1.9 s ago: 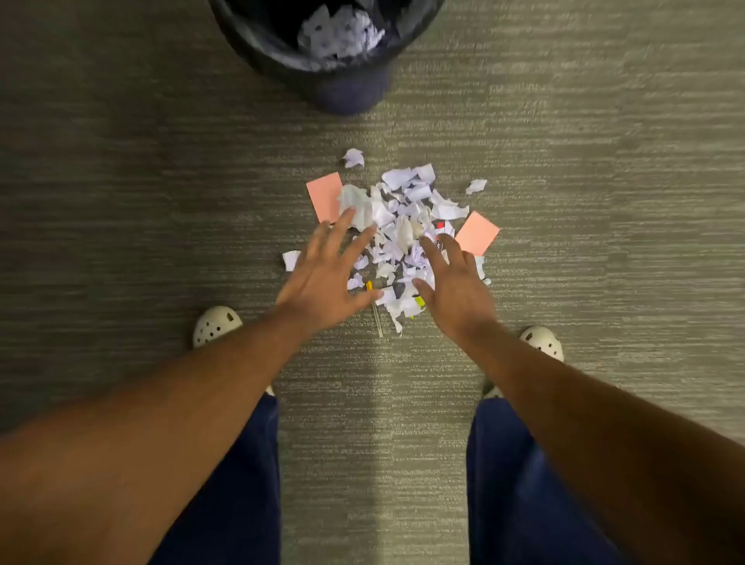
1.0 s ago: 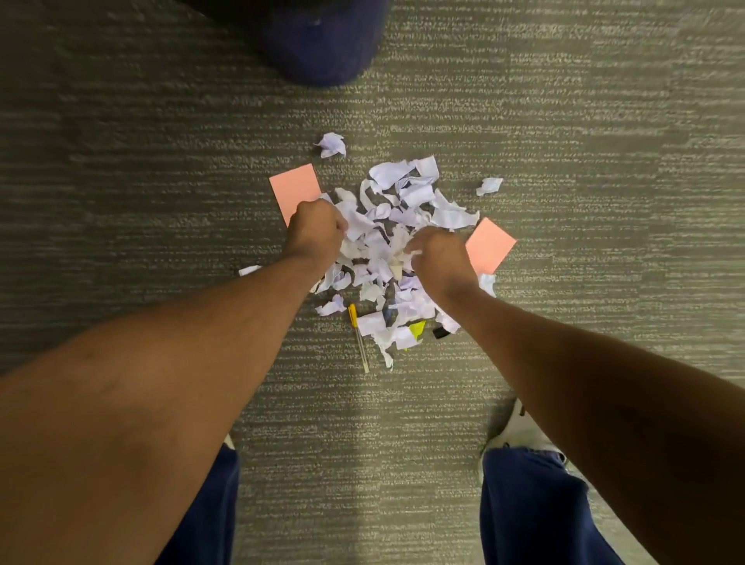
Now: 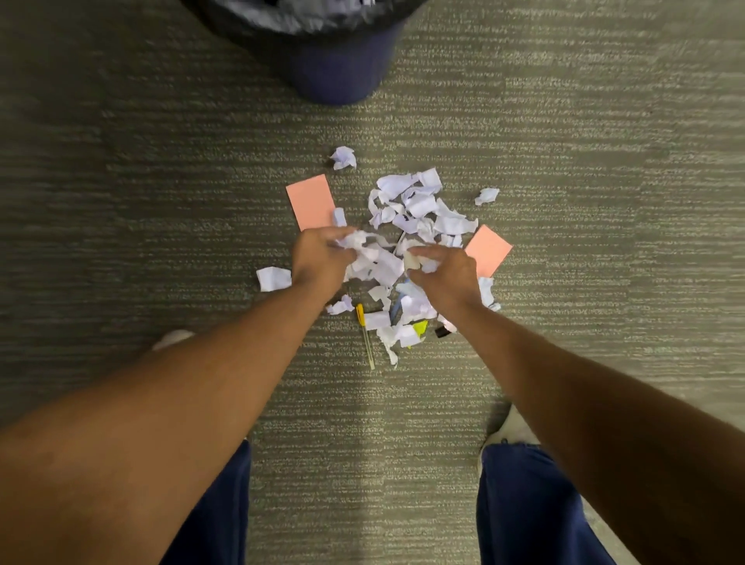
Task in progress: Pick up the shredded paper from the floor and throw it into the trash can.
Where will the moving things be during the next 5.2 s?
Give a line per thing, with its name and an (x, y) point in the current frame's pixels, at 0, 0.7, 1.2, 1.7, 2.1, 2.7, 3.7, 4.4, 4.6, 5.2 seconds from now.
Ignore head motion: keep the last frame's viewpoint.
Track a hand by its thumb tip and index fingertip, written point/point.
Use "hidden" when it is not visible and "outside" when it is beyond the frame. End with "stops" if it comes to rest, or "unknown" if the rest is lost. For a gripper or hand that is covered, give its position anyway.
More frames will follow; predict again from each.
bunch of white paper scraps: (381, 259) outside outside outside outside outside hidden hidden hidden hidden
bunch of white paper scraps: (416, 202) (416, 202) (416, 202) (404, 195) (391, 210) (390, 213) outside hidden hidden hidden
bunch of white paper scraps: hidden hidden hidden hidden hidden hidden (425, 223) (423, 258) (417, 257) (398, 256)
crumpled white paper scraps: hidden (292, 278) (292, 278) (292, 278) (292, 278) (292, 278) (292, 278) (292, 278) (295, 283) (324, 274)
left hand: (357, 255)/(351, 231) outside outside (386, 218)/(376, 187) (380, 263)/(378, 223) (358, 225)/(348, 227) outside (338, 290)/(305, 255) (330, 294)/(288, 261) (326, 283)/(323, 261)
right hand: (410, 269)/(410, 247) outside outside (415, 216)/(426, 186) (404, 229)/(387, 174) (408, 199)/(418, 192) outside (424, 282)/(439, 243) (399, 272)/(433, 232) (418, 260)/(412, 238)

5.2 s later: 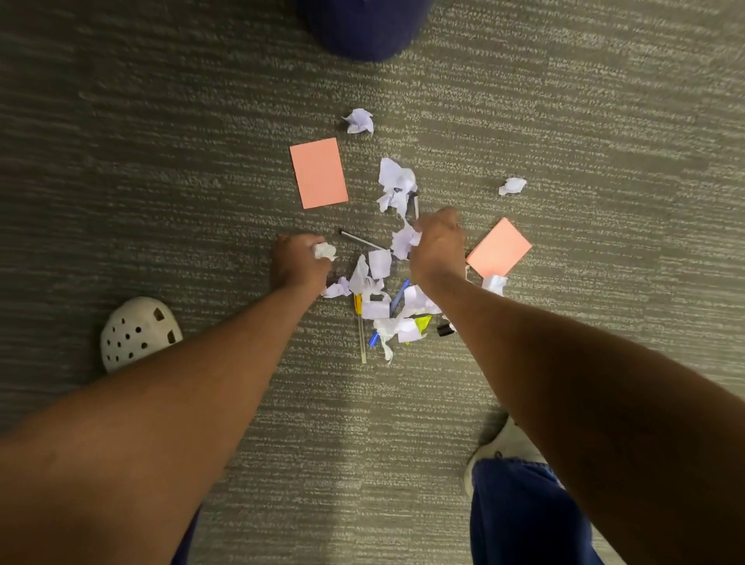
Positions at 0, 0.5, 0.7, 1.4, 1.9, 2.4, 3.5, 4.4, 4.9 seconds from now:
bunch of white paper scraps: (409, 240) (437, 217) (471, 115) outside hidden hidden hidden hidden hidden
crumpled white paper scraps: (322, 250) (334, 224) (327, 110) outside hidden hidden hidden hidden hidden
small wad of white paper: (359, 121) (359, 121) (359, 121) (359, 121) (359, 121) (367, 123) (397, 239) (330, 40) outside
small wad of white paper: (512, 186) (512, 186) (512, 186) (512, 186) (510, 190) (508, 193) (460, 185) (468, 33) outside
left hand: (324, 261)/(323, 236) (351, 244)/(330, 215) (355, 136)/(324, 102) unknown
right hand: (430, 248)/(425, 223) (434, 230)/(448, 215) (470, 137)/(475, 118) unknown

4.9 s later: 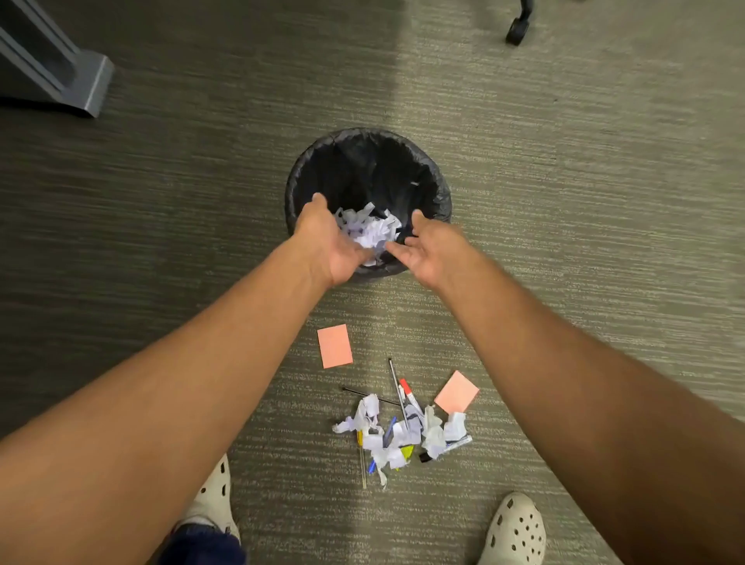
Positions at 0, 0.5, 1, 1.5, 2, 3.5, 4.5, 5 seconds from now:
bunch of white paper scraps: (361, 417) (361, 417) (368, 416) (370, 429) (373, 406) (360, 245) hidden hidden
bunch of white paper scraps: (441, 431) (441, 431) (435, 430) (434, 425) (426, 409) (380, 245) hidden hidden
bunch of white paper scraps: hidden hidden (401, 438) (401, 438) (401, 438) (401, 438) (418, 435) (393, 443)
left hand: (324, 199)/(358, 222) (354, 390)/(360, 387) (380, 458)/(376, 408) (362, 422)/(367, 413) (373, 414)/(369, 415) (364, 392)/(369, 387) (358, 419)/(367, 414) (387, 420)/(404, 430)
right hand: (406, 216)/(402, 228) (452, 409)/(445, 409) (420, 453)/(438, 407) (441, 437)/(433, 424) (423, 415)/(423, 410) (416, 404)/(409, 408) (421, 440)/(427, 425) (390, 442)/(402, 431)

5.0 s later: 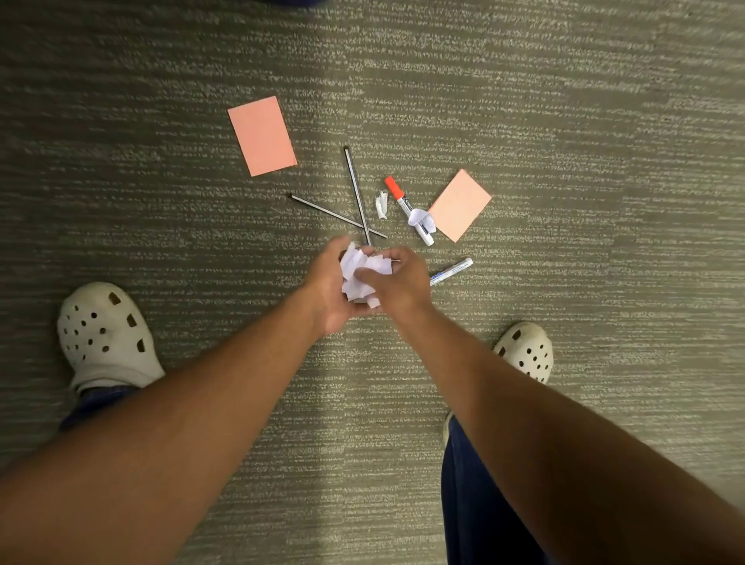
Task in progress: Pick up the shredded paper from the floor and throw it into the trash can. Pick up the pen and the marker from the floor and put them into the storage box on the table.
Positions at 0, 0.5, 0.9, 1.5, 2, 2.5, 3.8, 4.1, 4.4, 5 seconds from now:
yellow paper scrap: (388, 290) (388, 290) (388, 290) (388, 290) (388, 290) (378, 304) outside stops
bunch of white paper scraps: (364, 275) (338, 266) (329, 267) (332, 250) (328, 263) (325, 272) outside stops
left hand: (354, 243)/(380, 256) (344, 261)/(348, 241) (339, 252)/(343, 238) (330, 251)/(321, 215) (329, 266)/(329, 235) (322, 279)/(325, 249) unknown
right hand: (361, 274)/(379, 259) (407, 235)/(405, 220) (425, 219)/(426, 215) (392, 213)/(376, 211) (371, 285)/(371, 256) (387, 294)/(377, 294) unknown

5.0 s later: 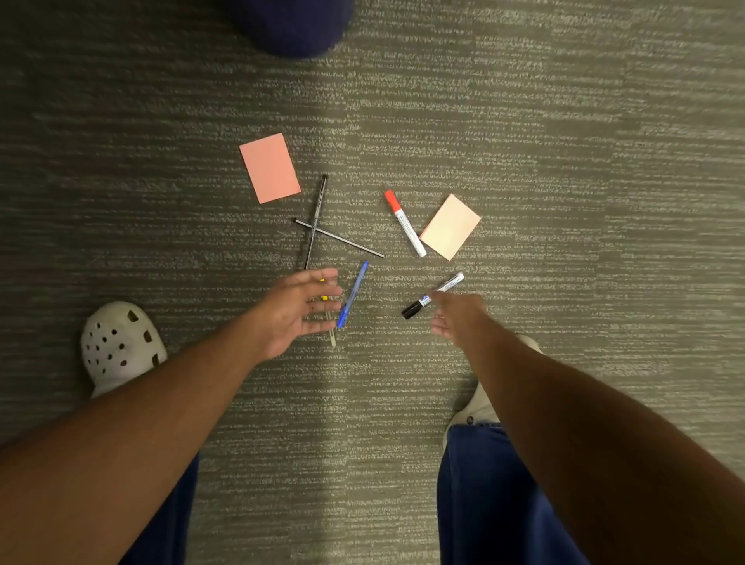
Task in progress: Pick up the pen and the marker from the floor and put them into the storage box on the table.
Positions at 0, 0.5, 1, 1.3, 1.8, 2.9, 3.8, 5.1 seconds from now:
black-capped marker: (433, 296) (391, 291) (313, 283) (297, 270) (269, 278) (254, 274) hidden hidden
red-capped marker: (405, 224) (405, 224) (401, 218) (386, 231) (284, 277) (272, 274) hidden hidden
left hand: (332, 288)/(341, 275) (398, 307)/(384, 287) (323, 267)/(326, 266) (309, 264)/(313, 255) (286, 280)/(290, 270) (279, 274)/(274, 264) unknown
right hand: (426, 293)/(434, 300) (399, 285)/(405, 283) (406, 232)/(422, 215) (384, 250)/(393, 235) (288, 299)/(288, 289) (360, 232)/(360, 232) unknown

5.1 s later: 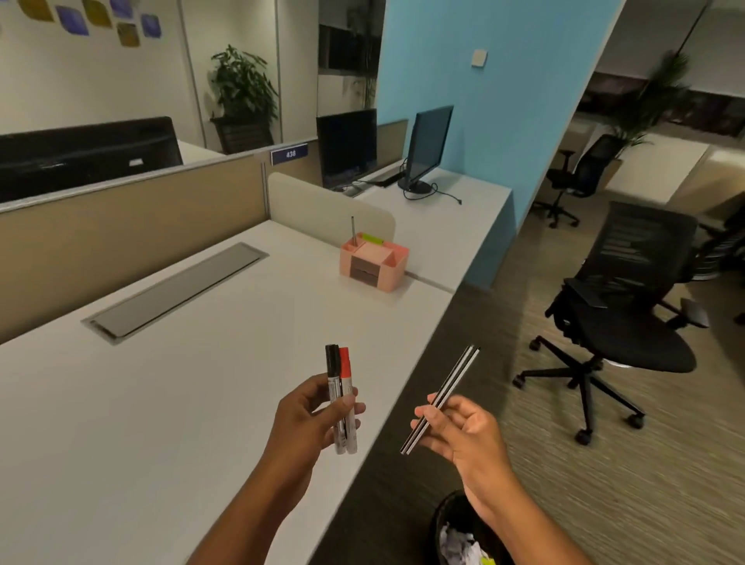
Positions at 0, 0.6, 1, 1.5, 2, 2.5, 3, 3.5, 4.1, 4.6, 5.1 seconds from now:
black-capped marker: (335, 398) (327, 308) (353, 265) (352, 271) (349, 266) (346, 262) (348, 252) (357, 264) (382, 262) (406, 232) (391, 256)
red-capped marker: (348, 400) (336, 311) (361, 269) (359, 276) (355, 270) (351, 266) (364, 243) (392, 247) stops
black and silver pencil: (436, 400) (392, 283) (381, 205) (357, 221) (355, 230) stops
black and silver pencil: (443, 401) (398, 287) (384, 207) (359, 223) (360, 223) (360, 229) (365, 233) stops
left hand: (348, 395)/(347, 385) (336, 304)/(335, 300) (360, 262)/(360, 260) (358, 268)/(356, 266) (355, 265)/(355, 260) (352, 258)/(349, 256) (358, 248)/(349, 245) (364, 259)/(358, 258) (389, 263)/(375, 255) stops
right hand: (428, 410)/(428, 400) (383, 291)/(385, 289) (375, 215)/(377, 213) (354, 228)/(356, 230) (356, 229)/(359, 229) (361, 223)/(364, 224) (363, 232)/(365, 222) (392, 243)/(392, 232) (394, 247)/(391, 240) (404, 231)/(407, 218) (387, 260)/(387, 247)

